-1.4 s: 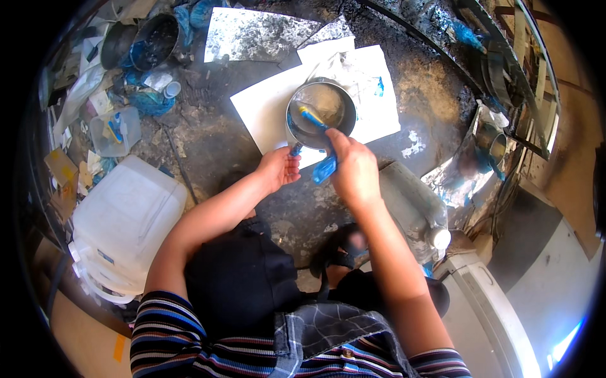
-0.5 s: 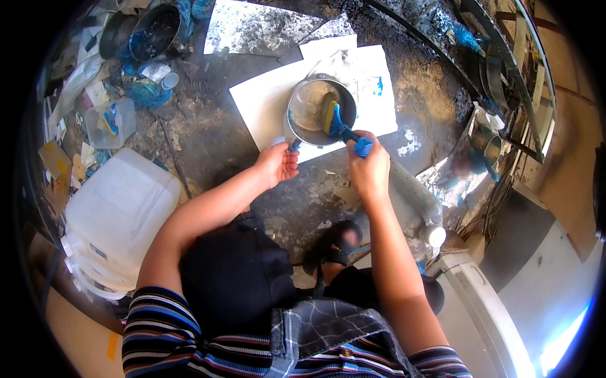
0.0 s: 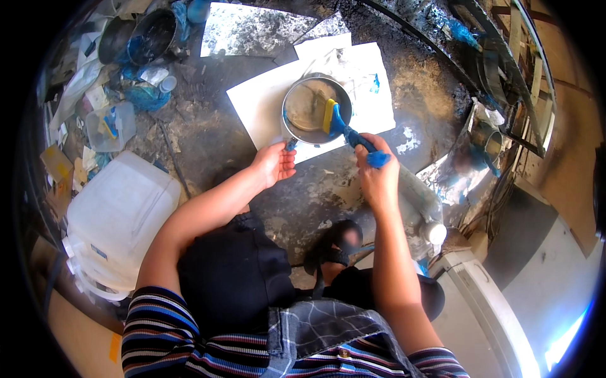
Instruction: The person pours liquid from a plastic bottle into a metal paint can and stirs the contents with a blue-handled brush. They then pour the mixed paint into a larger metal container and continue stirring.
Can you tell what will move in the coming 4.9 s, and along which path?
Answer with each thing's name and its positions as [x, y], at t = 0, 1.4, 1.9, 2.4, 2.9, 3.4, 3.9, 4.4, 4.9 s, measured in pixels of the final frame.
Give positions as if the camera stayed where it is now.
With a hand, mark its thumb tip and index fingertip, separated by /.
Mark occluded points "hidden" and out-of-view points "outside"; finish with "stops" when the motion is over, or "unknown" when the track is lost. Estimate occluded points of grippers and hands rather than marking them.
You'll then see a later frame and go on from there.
blue-handled paintbrush: [347, 131] [340, 129] [339, 126] [323, 134] [320, 124] [323, 120] [341, 122] [328, 133] [329, 113]
left hand: [284, 141]/[293, 154] [285, 143]/[293, 154] [283, 143]/[293, 154] [285, 142]/[295, 155] [287, 142]/[295, 156] [286, 143]/[294, 155] [292, 153]/[303, 164] stops
right hand: [360, 150]/[360, 139] [349, 146]/[352, 141] [345, 142]/[347, 139] [338, 155]/[341, 136] [341, 133]/[338, 118] [331, 134]/[334, 129] [352, 159]/[352, 131] [336, 157]/[341, 140] [340, 139]/[338, 119]

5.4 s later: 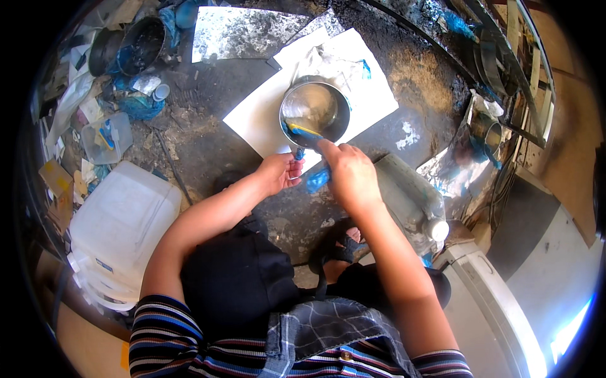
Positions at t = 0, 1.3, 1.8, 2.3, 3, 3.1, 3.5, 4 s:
blue-handled paintbrush: [312, 141] [331, 130] [317, 139] [325, 136] [339, 124] [340, 125] [326, 128] [341, 125]
right hand: [334, 165]/[327, 144] [339, 151]/[345, 135] [326, 153]/[332, 139] [339, 151]/[342, 136] [357, 136]/[358, 126] [357, 136]/[358, 126] [342, 143]/[346, 131] [354, 143]/[357, 134]

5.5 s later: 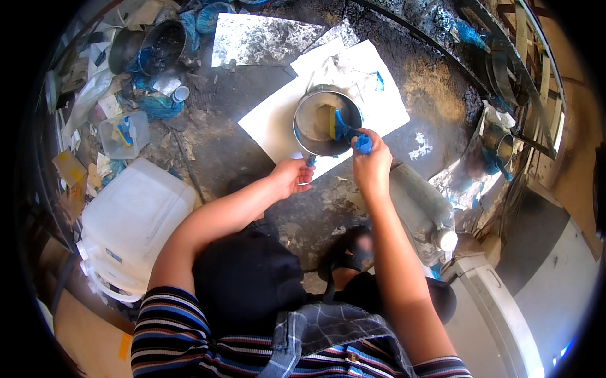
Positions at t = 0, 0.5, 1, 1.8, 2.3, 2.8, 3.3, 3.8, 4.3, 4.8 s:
blue-handled paintbrush: [345, 130] [344, 135] [348, 134] [335, 135] [335, 132] [332, 151] [331, 145] [324, 141] [326, 146] [330, 145]
right hand: [360, 147]/[361, 132] [351, 145]/[354, 141] [364, 145]/[365, 138] [346, 141]/[352, 132] [346, 143]/[345, 139] [334, 184]/[348, 148] [328, 174]/[328, 149] [316, 174]/[319, 149] [332, 177]/[326, 157] [338, 168]/[333, 158]

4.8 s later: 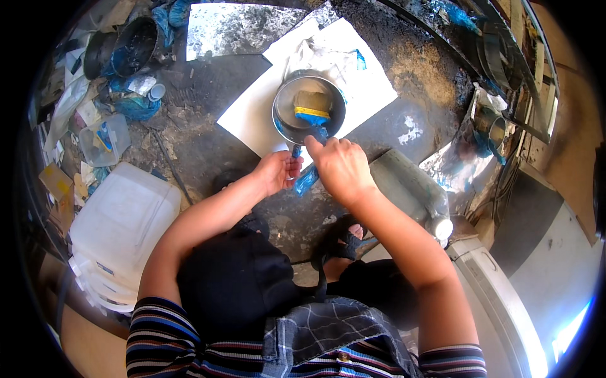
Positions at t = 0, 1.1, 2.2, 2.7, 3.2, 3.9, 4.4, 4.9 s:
blue-handled paintbrush: [315, 133] [313, 130] [310, 130] [316, 125] [316, 118] [318, 121] [299, 125] [316, 114]
left hand: [292, 154]/[298, 160] [291, 155]/[299, 157] [288, 152]/[300, 159] [290, 152]/[296, 154] [287, 146]/[298, 154] [287, 148]/[298, 153] [286, 146]/[300, 152] [284, 143]/[300, 155]
right hand: [325, 157]/[320, 147] [313, 168]/[310, 138] [325, 161]/[308, 142] [319, 168]/[313, 137] [323, 147]/[316, 133] [323, 159]/[314, 129] [318, 153]/[303, 133] [326, 148]/[320, 120]

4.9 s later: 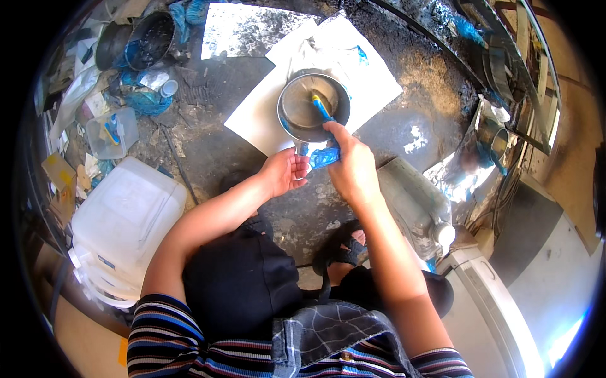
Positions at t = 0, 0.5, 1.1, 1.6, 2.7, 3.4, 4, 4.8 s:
blue-handled paintbrush: [327, 120] [342, 120] [331, 122] [324, 123] [322, 117] [335, 118] [335, 117] [319, 131]
right hand: [335, 153]/[331, 126] [354, 134]/[348, 120] [349, 132]/[346, 122] [334, 131]/[334, 124] [331, 127]/[331, 119] [346, 147]/[345, 122] [341, 142]/[345, 122] [324, 165]/[328, 135]

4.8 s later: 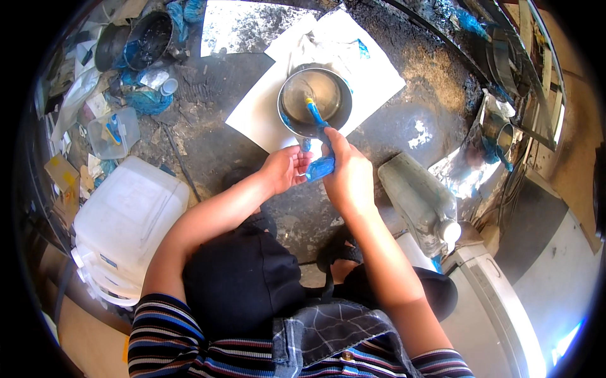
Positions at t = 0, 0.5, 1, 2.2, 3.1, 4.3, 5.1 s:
blue-handled paintbrush: [321, 127] [317, 116] [321, 121] [327, 114] [327, 120] [296, 147] [505, 289]
metal paint can with handle: [314, 102] [313, 103] [313, 103] [314, 102] [312, 101] [304, 95] [492, 231]
left hand: [299, 148]/[309, 156] [298, 148]/[306, 151] [297, 148]/[305, 151] [303, 145]/[307, 151] [295, 147]/[307, 157] [332, 298]/[337, 288] [486, 351]/[523, 344]
right hand: [326, 161]/[330, 130] [314, 151]/[319, 123] [320, 155]/[325, 130] [323, 144]/[325, 121] [345, 136]/[333, 118] [304, 153]/[311, 148] [457, 293]/[455, 290]

